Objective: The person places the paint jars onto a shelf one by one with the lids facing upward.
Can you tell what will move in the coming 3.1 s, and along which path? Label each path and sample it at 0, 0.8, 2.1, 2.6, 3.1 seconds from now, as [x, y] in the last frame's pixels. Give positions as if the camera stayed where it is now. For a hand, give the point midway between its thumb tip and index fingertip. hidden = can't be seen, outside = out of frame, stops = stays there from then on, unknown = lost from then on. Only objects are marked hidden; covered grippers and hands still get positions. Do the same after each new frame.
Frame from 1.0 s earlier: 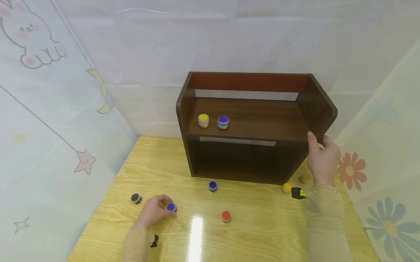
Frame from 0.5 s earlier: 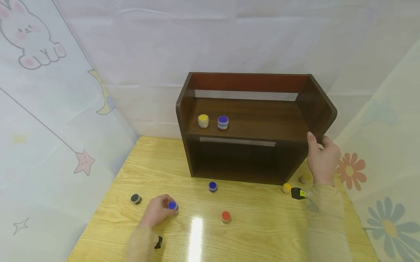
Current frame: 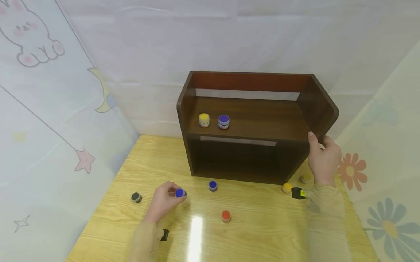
blue paint jar: [180, 194] [184, 184] [200, 167] [208, 156] [214, 145]
left hand: [187, 196] [193, 185] [210, 167] [220, 156] [226, 146]

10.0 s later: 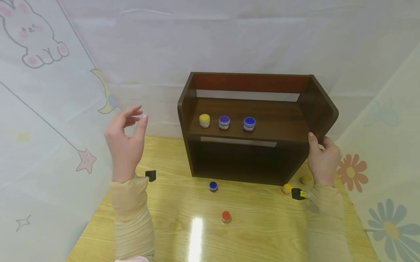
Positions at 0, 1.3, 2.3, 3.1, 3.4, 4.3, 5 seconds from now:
black paint jar: hidden [137, 197] hidden [138, 198] [138, 197] [147, 182] [155, 168]
left hand: [146, 111] [141, 170] [146, 194] [143, 198] [143, 199] [153, 184] [162, 167]

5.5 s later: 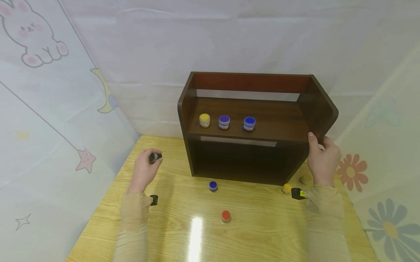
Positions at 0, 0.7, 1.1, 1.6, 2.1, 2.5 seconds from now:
black paint jar: [155, 158] [157, 149] [157, 142] [164, 131] [195, 128] [217, 129]
left hand: [165, 157] [163, 148] [162, 142] [171, 131] [203, 128] [225, 132]

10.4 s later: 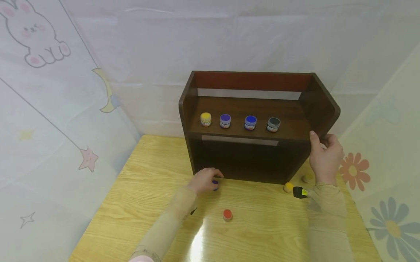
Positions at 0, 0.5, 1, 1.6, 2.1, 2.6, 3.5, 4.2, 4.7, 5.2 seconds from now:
dark blue paint jar: [215, 185] [215, 185] [215, 184] [216, 183] [216, 183] [220, 179] [225, 172] [235, 167] [242, 164] [248, 162]
left hand: [225, 182] [222, 189] [221, 189] [222, 189] [222, 189] [228, 182] [232, 174] [244, 168] [250, 166] [256, 165]

